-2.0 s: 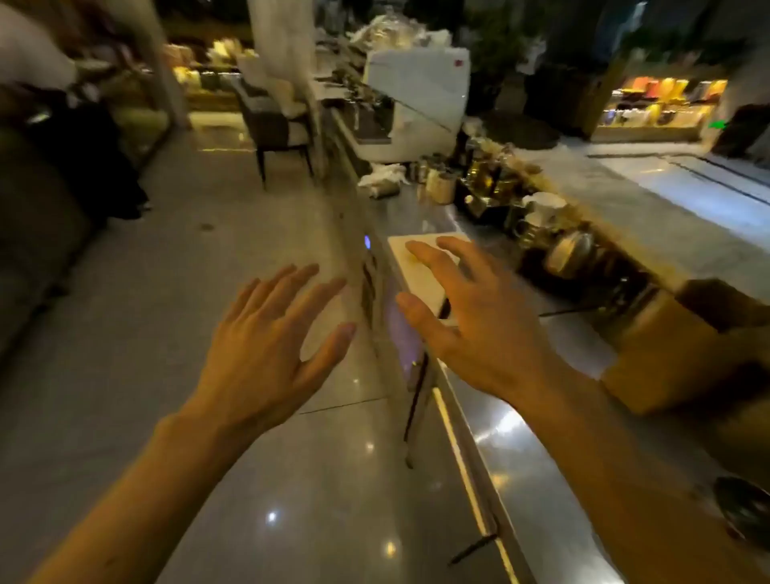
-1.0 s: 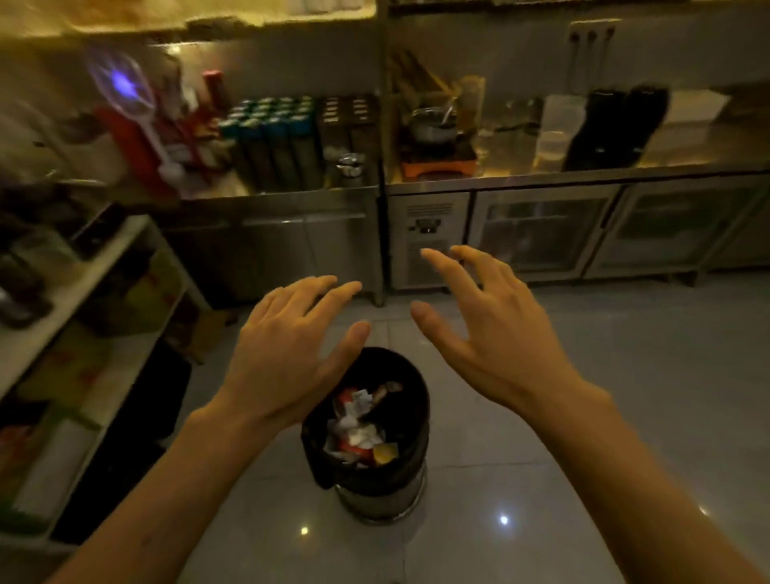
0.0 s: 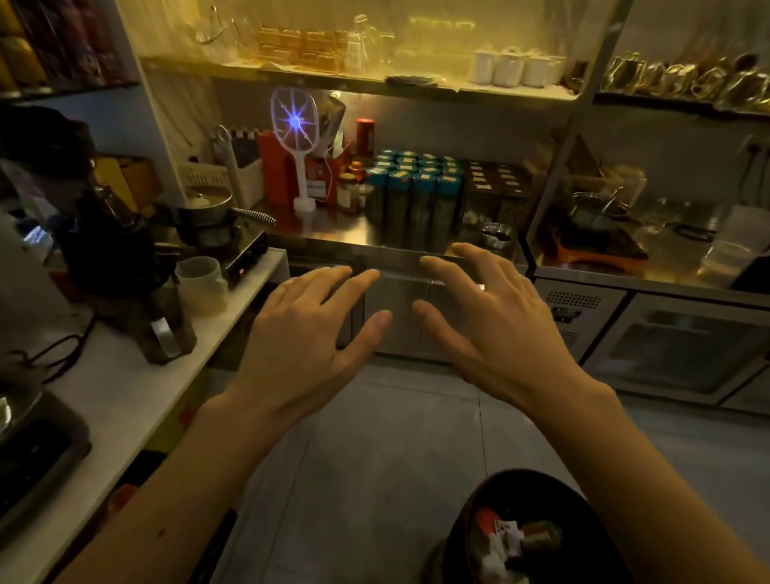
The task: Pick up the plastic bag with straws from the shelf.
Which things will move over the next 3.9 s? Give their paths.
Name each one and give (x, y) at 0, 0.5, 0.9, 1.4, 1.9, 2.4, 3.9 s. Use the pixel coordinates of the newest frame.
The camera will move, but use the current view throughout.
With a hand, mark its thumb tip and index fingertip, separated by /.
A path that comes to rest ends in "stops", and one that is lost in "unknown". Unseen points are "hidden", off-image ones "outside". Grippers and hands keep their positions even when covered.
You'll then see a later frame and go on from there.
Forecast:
left hand: (381, 307)/(371, 267) (398, 161)/(392, 145) (385, 136)/(385, 125) (361, 99)/(363, 94) (398, 98)/(395, 84) (412, 95)/(409, 71) (383, 99)/(391, 79)
right hand: (421, 304)/(427, 254) (432, 166)/(441, 140) (416, 131)/(427, 114) (387, 99)/(396, 84) (422, 91)/(430, 69) (441, 96)/(449, 69) (447, 79)/(447, 65)

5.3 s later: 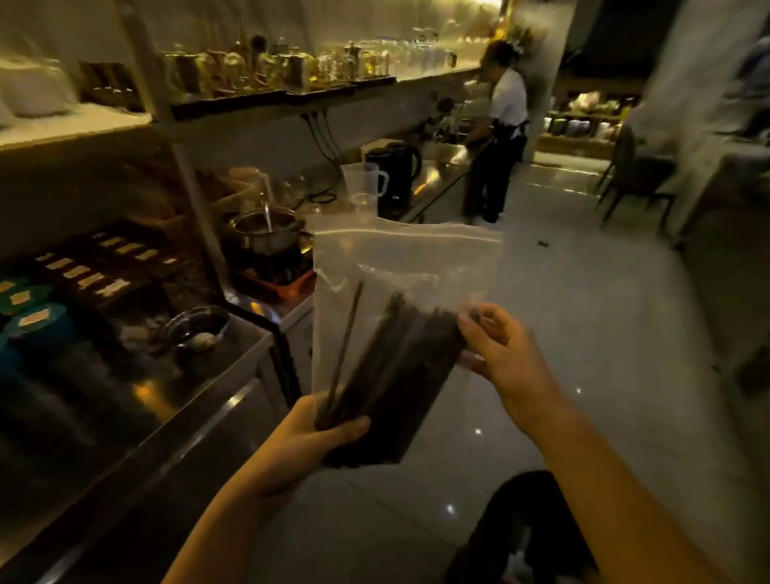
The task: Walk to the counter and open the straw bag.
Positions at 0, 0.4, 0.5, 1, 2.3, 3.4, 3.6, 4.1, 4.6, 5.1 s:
clear plastic zip bag: (397, 331) (642, 370) (703, 378) outside outside outside outside outside outside outside
bunch of black straws: (391, 379) (642, 415) (702, 425) outside outside outside outside outside outside outside
left hand: (377, 425)/(383, 402) (599, 451)/(602, 434) (642, 456)/(639, 432) outside outside outside outside outside outside outside
right hand: (469, 324)/(464, 314) (732, 385)/(728, 384) outside outside outside outside unknown

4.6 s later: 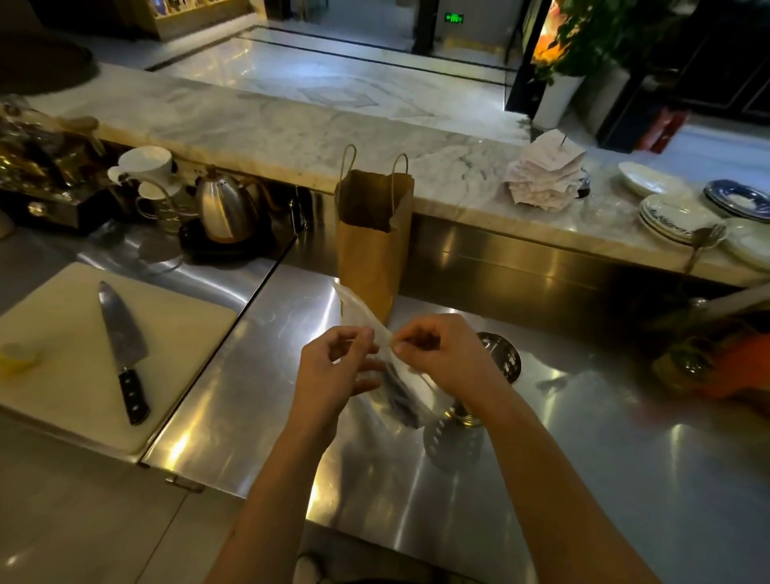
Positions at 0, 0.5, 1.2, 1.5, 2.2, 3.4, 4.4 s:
clear plastic zip bag: (391, 367) (417, 394) (406, 399) (400, 392) (404, 381) (415, 372) (413, 382)
bunch of black straws: (398, 397) (422, 430) (412, 432) (401, 431) (406, 420) (422, 404) (419, 419)
left hand: (371, 330)/(373, 335) (388, 357)/(394, 356) (384, 367)/(389, 362) (390, 362)/(388, 352) (395, 360)/(393, 343) (400, 353)/(404, 336) (394, 354)/(391, 342)
right hand: (395, 347)/(390, 343) (400, 364)/(394, 367) (403, 384)/(392, 374) (405, 377)/(392, 364) (407, 370)/(396, 356) (410, 342)/(409, 340) (423, 342)/(413, 334)

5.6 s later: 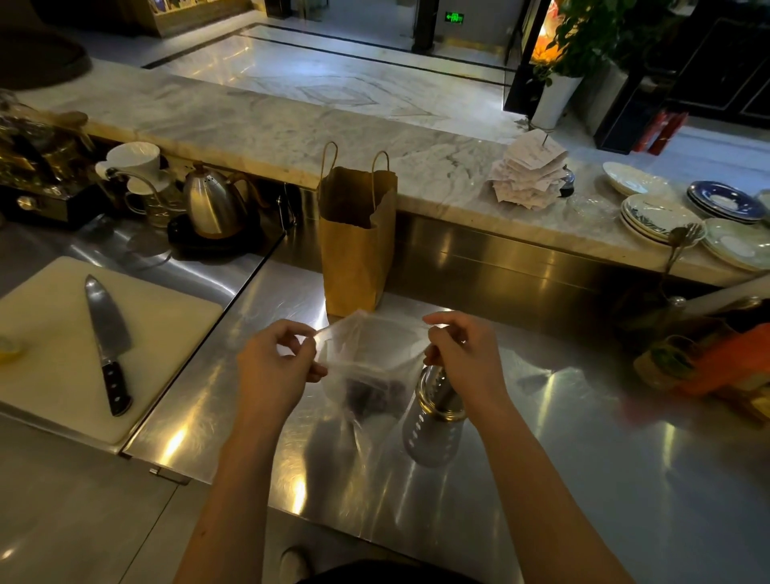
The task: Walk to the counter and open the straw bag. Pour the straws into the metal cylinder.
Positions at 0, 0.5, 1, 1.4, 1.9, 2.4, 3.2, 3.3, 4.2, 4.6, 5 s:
clear plastic zip bag: (371, 373) (344, 357) (361, 334) (372, 324) (389, 305) (393, 303) (459, 301) (470, 304) (521, 330) (553, 352) (618, 348)
bunch of black straws: (371, 397) (350, 387) (381, 354) (373, 376) (396, 356) (404, 354) (456, 362) (469, 364) (535, 385) (574, 402) (639, 397)
left hand: (312, 339)/(315, 330) (293, 325)/(283, 304) (276, 316)/(295, 325) (339, 333)/(358, 342) (370, 328)/(387, 340) (382, 332)/(392, 336) (454, 339)/(448, 331) (457, 339)/(458, 335) (493, 367)/(480, 358) (513, 392)/(503, 376) (568, 387)/(570, 375)
right hand: (434, 328)/(429, 316) (377, 391)/(386, 358) (397, 332)/(393, 332) (404, 296)/(399, 292) (418, 277)/(412, 277) (430, 280)/(423, 283) (553, 302)/(553, 293) (573, 329)/(579, 313) (600, 413)/(600, 389) (652, 430)/(648, 403) (716, 422)/(725, 396)

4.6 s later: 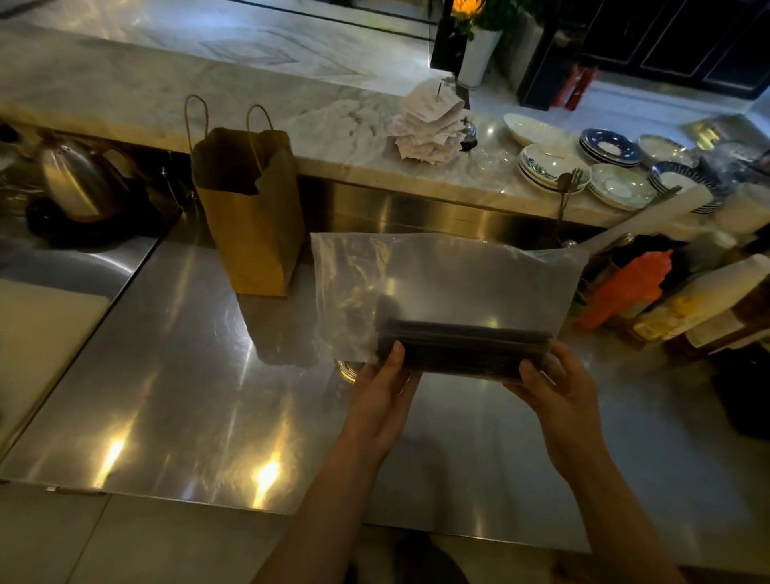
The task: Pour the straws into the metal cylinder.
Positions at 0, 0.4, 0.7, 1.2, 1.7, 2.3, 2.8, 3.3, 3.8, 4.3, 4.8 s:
clear plastic zip bag: (443, 305) (501, 294) (512, 283) (484, 271) (478, 272) (480, 264) (472, 261) (468, 259) (475, 258) (457, 248) (431, 246)
bunch of black straws: (463, 350) (497, 333) (495, 320) (480, 308) (475, 307) (477, 302) (474, 301) (468, 303) (473, 300) (460, 290) (438, 277)
left hand: (404, 349)/(403, 334) (460, 337)/(464, 325) (471, 328)/(485, 318) (457, 318)/(468, 307) (452, 320)/(456, 309) (451, 314)/(457, 305) (449, 310)/(457, 301) (447, 310)/(455, 300) (451, 306)/(461, 297) (438, 306)/(454, 299) (399, 344)/(402, 341)
right hand: (528, 366)/(526, 341) (582, 350)/(587, 325) (596, 330)/(609, 300) (577, 311)/(584, 276) (572, 310)/(572, 279) (578, 307)/(575, 276) (573, 299)/(571, 270) (567, 296)/(566, 269) (578, 290)/(577, 264) (564, 271)/(561, 248) (521, 229)/(514, 206)

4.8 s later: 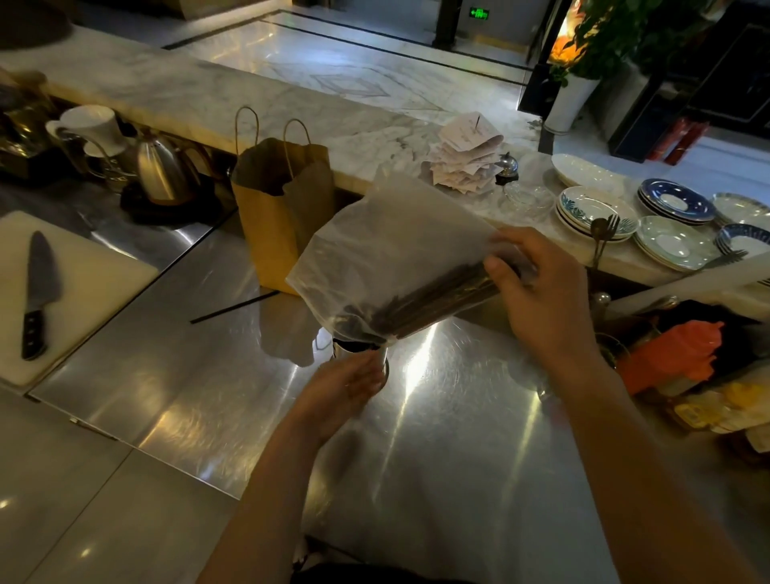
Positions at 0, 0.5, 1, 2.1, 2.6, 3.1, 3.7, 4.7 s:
clear plastic zip bag: (397, 259) (369, 253) (357, 251) (350, 240) (339, 232) (340, 225) (342, 222) (380, 191)
bunch of black straws: (433, 300) (411, 287) (399, 285) (376, 313) (369, 321) (366, 328) stops
left hand: (369, 355)/(375, 354) (340, 338)/(335, 322) (344, 335)/(335, 322) (351, 327)/(351, 320) (345, 334)/(344, 321) (352, 331)/(343, 317) (360, 331)/(350, 315) (364, 322)/(363, 306)
right hand: (491, 255)/(487, 231) (450, 221)/(440, 198) (427, 207)/(415, 191) (414, 186)/(404, 172) (417, 176)/(406, 163) (417, 173)/(403, 163) (416, 167)/(403, 156) (480, 165)/(476, 153)

